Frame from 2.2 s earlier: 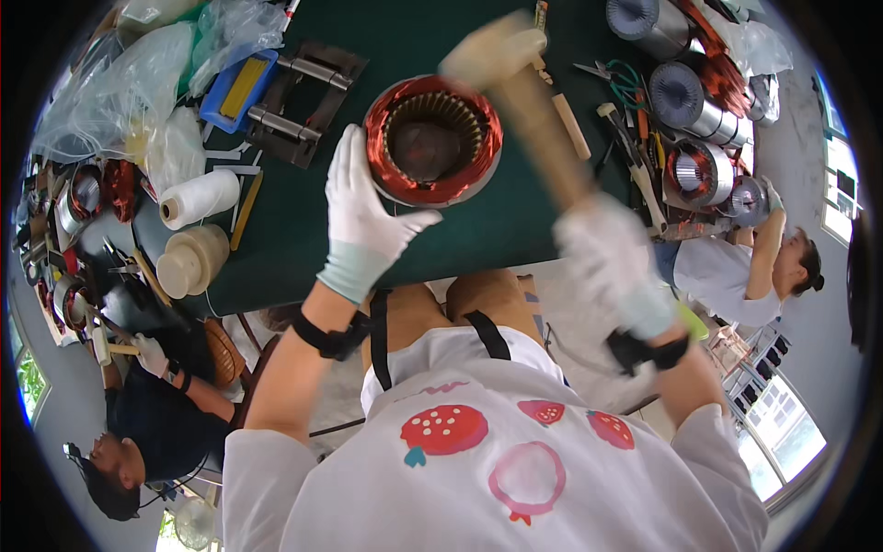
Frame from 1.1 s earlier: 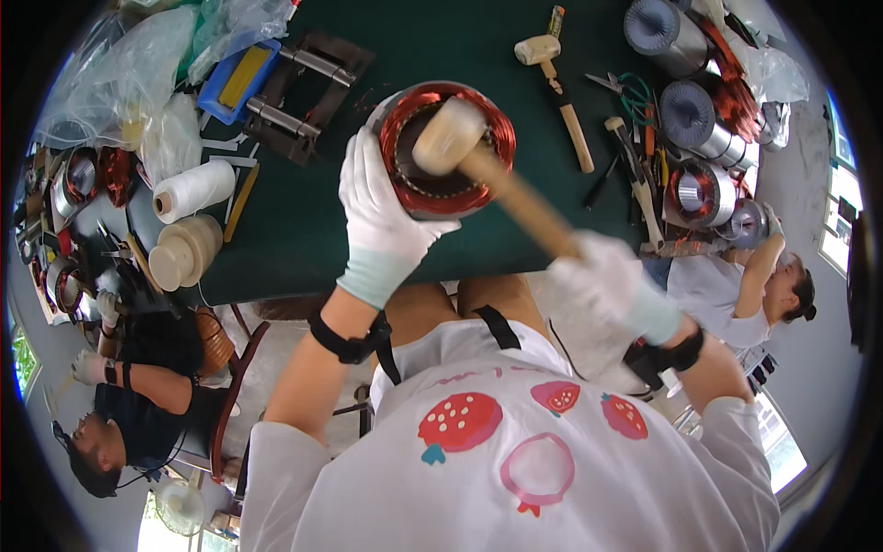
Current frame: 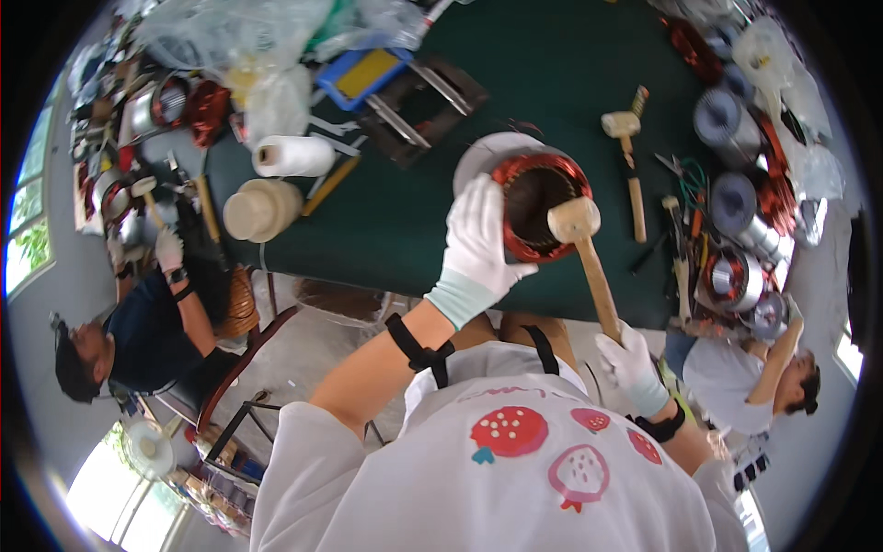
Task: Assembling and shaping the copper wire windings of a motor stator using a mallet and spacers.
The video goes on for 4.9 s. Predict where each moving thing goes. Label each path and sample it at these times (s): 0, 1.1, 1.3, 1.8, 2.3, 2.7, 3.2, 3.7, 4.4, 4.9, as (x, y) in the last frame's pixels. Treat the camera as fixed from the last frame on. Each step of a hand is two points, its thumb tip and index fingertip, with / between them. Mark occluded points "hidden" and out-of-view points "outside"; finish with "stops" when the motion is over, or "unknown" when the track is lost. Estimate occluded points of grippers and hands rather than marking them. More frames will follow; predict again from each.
mallet with plain wooden handle: (589, 262) (628, 204) stops
mallet with black-taped handle: (629, 166) (629, 166) (629, 166) (626, 162) (678, 134) (653, 204) (767, 332) (646, 202) (661, 203) (661, 203)
beige stepped forming plug: (262, 210) (553, 240) (570, 218) (533, 203) (530, 196) (553, 204) (551, 202) (531, 209) (531, 209) (537, 217)
flat pale stick with black-taped grip: (680, 259) (680, 259) (680, 259) (680, 259) (680, 259) (680, 259) (680, 259) (680, 259) (679, 227) (642, 178)
left hand: (524, 270)/(493, 184) (521, 262)/(537, 157) (558, 238)/(580, 155) (535, 235)/(500, 149) (546, 224)/(510, 158) (569, 223)/(550, 162) (565, 231)/(545, 168) (464, 205)/(432, 161) (428, 121)/(419, 118) (584, 228)/(594, 188)
right hand: (597, 344)/(593, 340) (635, 290)/(637, 281) (636, 301)/(635, 295) (646, 226)/(655, 209) (680, 196)/(668, 190) (657, 285)/(654, 288) (701, 333)/(674, 321) (635, 249)/(643, 242) (676, 254)/(685, 240) (648, 249)/(646, 210)

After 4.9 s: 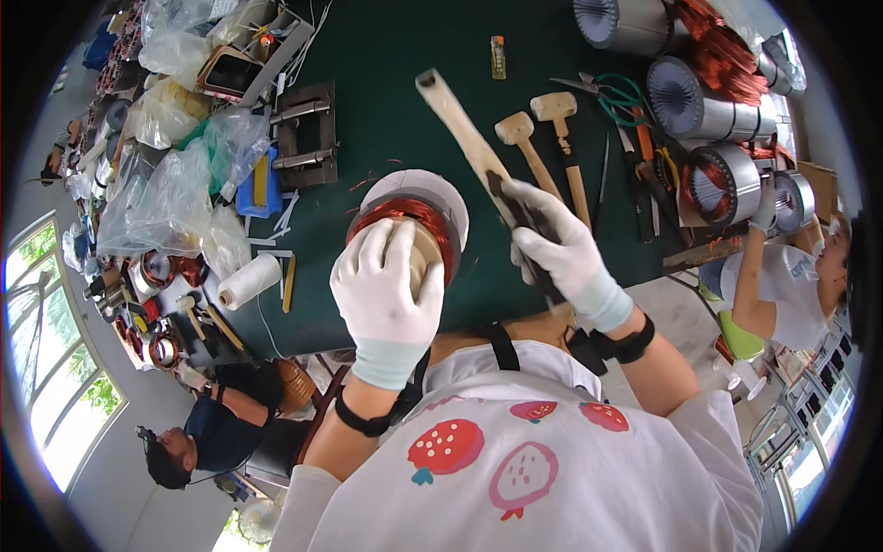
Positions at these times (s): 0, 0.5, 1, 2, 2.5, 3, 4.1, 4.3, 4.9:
beige stepped forming plug: (403, 265) (393, 269) (395, 267) (383, 274) (374, 271) (368, 260) (382, 243) (383, 241) (390, 245)
flat pale stick with black-taped grip: (486, 166) (437, 192) (535, 132) (410, 217) (530, 136) (407, 165) (433, 113) (404, 106) (399, 159)
left hand: (427, 267)/(410, 229) (417, 274)/(416, 246) (420, 286)/(423, 264) (410, 284)/(406, 270) (399, 288)/(400, 267) (382, 295)/(390, 269) (408, 286)/(415, 262) (406, 280)/(417, 240) (426, 296)/(430, 265)
right hand: (532, 238)/(520, 190) (491, 230)/(495, 186) (537, 183)/(544, 140) (490, 253)/(444, 201) (493, 151)/(488, 92) (482, 212)/(439, 162) (501, 140)/(486, 92) (477, 149)/(439, 87) (488, 179)/(431, 139)

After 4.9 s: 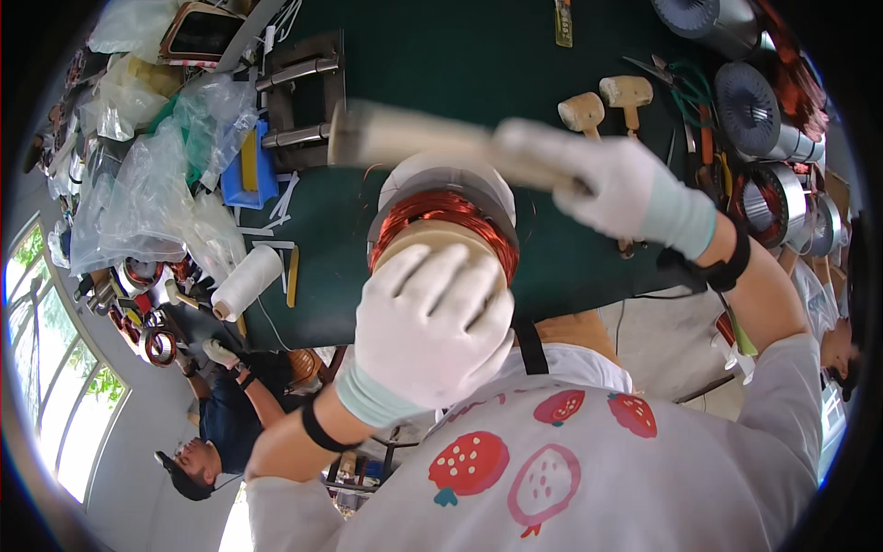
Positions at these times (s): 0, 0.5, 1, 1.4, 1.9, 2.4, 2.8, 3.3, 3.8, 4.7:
stator with copper windings: (443, 225) (448, 235) (446, 231) (448, 227) (448, 227) (453, 229) (412, 201) (500, 248) (467, 219) (440, 250)
beige stepped forming plug: (439, 265) (447, 279) (441, 284) (441, 304) (319, 298) (304, 302) stops
flat pale stick with black-taped grip: (455, 149) (454, 200) (460, 63) (604, 84) (619, 104) stops
left hand: (488, 335)/(501, 306) (504, 348)/(513, 326) (461, 357)/(490, 342) (453, 347)/(451, 294) (329, 306)/(279, 297) (516, 270)/(484, 288) (407, 245)/(412, 225) (419, 275)/(445, 273) (408, 284)/(395, 247) (351, 325)/(384, 305)
right hand: (566, 185)/(507, 129) (550, 230)/(478, 170) (546, 182)/(483, 119) (642, 175)/(635, 107) (559, 302)/(542, 287) (545, 279)/(532, 263) (486, 188)/(449, 195) (550, 211)/(531, 230) (422, 294)/(432, 263) (462, 288)/(432, 253)

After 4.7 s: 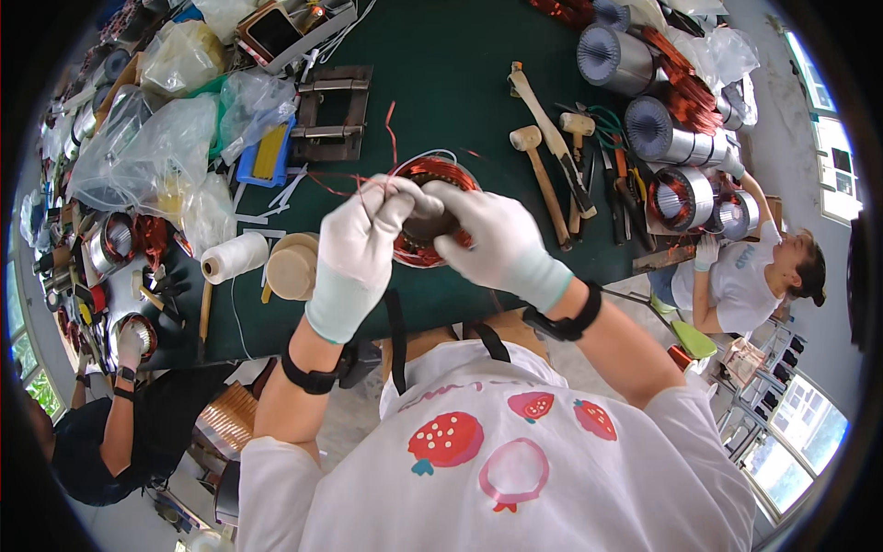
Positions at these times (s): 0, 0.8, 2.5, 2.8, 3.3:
mallet with plain wooden handle: (542, 179) (542, 179) (757, 53) (734, 80) hidden
left hand: (398, 188)/(413, 197) (401, 196)/(400, 157) (368, 234)/(369, 202) (371, 243)/(370, 208) (358, 235)/(359, 203)
right hand: (453, 226)/(435, 194) (480, 192)/(482, 153) (637, 231)/(616, 221) (711, 162)/(700, 129) (592, 256)/(573, 241)

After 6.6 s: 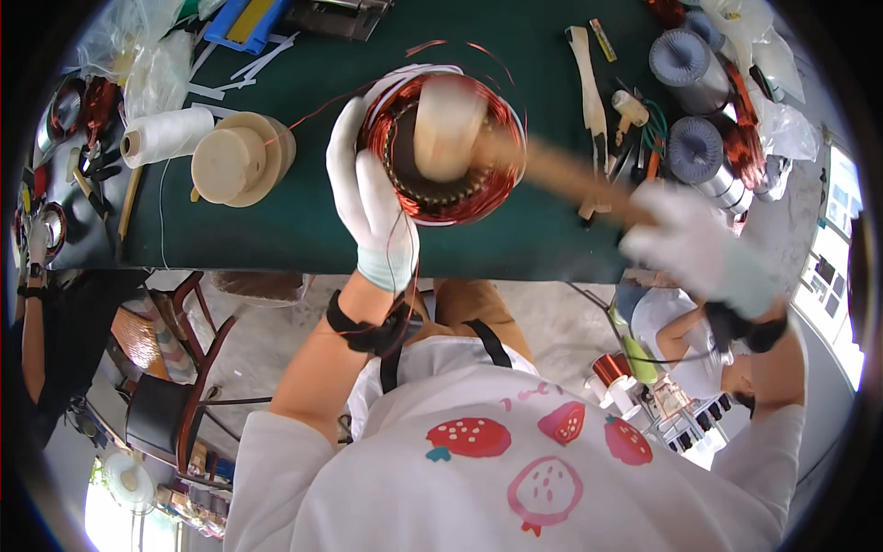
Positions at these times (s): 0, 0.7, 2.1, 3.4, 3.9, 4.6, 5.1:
stator with copper windings: (441, 148) (444, 147) (446, 146) (444, 146) (461, 144) stops
mallet with plain wooden handle: (524, 159) (521, 194) (537, 206) (577, 130) stops
mallet with black-taped handle: (621, 135) (621, 135) (621, 135) (621, 135) (621, 135) (629, 146) (645, 146)
beige stepped forming plug: (243, 160) (243, 160) (243, 160) (243, 160) (243, 160) (452, 325) (492, 150)
left hand: (376, 155)/(368, 106) (368, 155)/(355, 103) (154, 210)/(137, 178) (386, 92)/(389, 77) (214, 188)/(168, 159) (381, 341)/(346, 246) (462, 182)/(471, 71)
right hand: (650, 244)/(652, 223) (632, 247)/(627, 243) (614, 266)/(611, 225) (479, 89)/(481, 63) (640, 213)/(637, 202) (598, 184)/(606, 171) (620, 174)/(627, 165)

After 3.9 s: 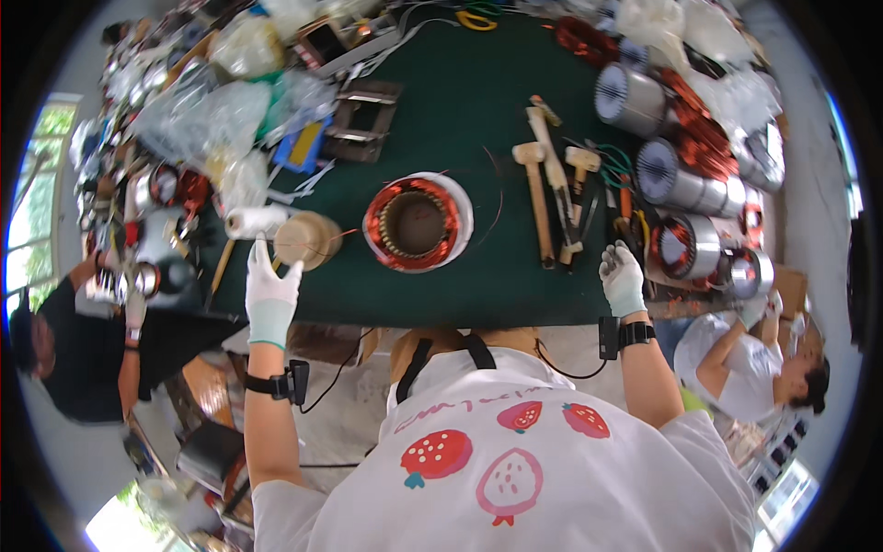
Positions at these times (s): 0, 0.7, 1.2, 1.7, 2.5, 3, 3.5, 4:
stator with copper windings: (415, 224) (415, 224) (415, 224) (415, 224) (420, 222) (410, 218) (410, 206) (426, 216)
mallet with black-taped handle: (578, 190) (578, 190) (592, 184) hidden (604, 209) stops
beige stepped forming plug: (308, 240) (381, 293) (419, 218) (413, 220) stops
left hand: (284, 260)/(254, 240) (360, 318)/(333, 258) (419, 242)/(403, 178) (430, 245)/(389, 188) (387, 209)/(388, 186) (427, 234)/(432, 190) (452, 239)/(465, 227) (265, 159)/(277, 148)
right hand: (617, 245)/(614, 237) (566, 231)/(571, 219) (582, 217)/(591, 207) (631, 432)/(633, 390) (476, 249)/(484, 229) (513, 243)/(498, 252) (571, 177)/(539, 177) (535, 211)/(548, 194)

